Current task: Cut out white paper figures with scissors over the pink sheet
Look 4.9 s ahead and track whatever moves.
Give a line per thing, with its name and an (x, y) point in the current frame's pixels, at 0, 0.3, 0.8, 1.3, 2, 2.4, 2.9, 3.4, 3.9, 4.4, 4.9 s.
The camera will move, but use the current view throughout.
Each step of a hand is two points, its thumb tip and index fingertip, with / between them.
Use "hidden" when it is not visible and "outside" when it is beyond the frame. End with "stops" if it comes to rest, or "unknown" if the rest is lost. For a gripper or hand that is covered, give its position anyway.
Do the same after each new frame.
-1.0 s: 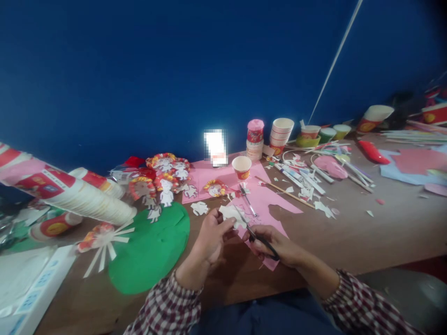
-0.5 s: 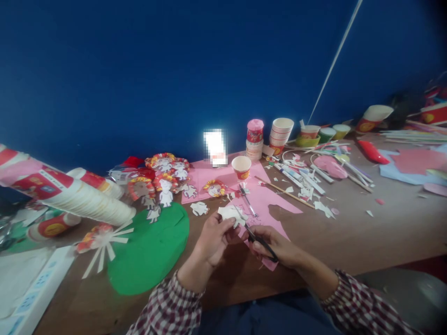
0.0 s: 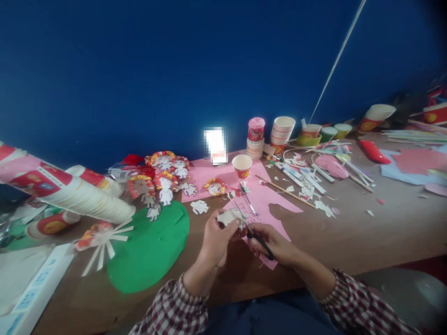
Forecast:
white paper figure: (230, 218) (230, 220) (229, 221) (229, 221) (230, 219) (230, 219) (231, 220) (237, 220) (239, 221) (242, 224) (243, 224)
left hand: (239, 218)/(231, 213) (241, 219)/(233, 216) (240, 219)/(236, 217) (239, 218)/(237, 217) (241, 218)/(238, 214) (241, 217)/(238, 214) (236, 214)/(234, 216) (239, 214)/(239, 215) (240, 214)/(239, 218) (243, 215)/(242, 220) (244, 217)/(239, 213)

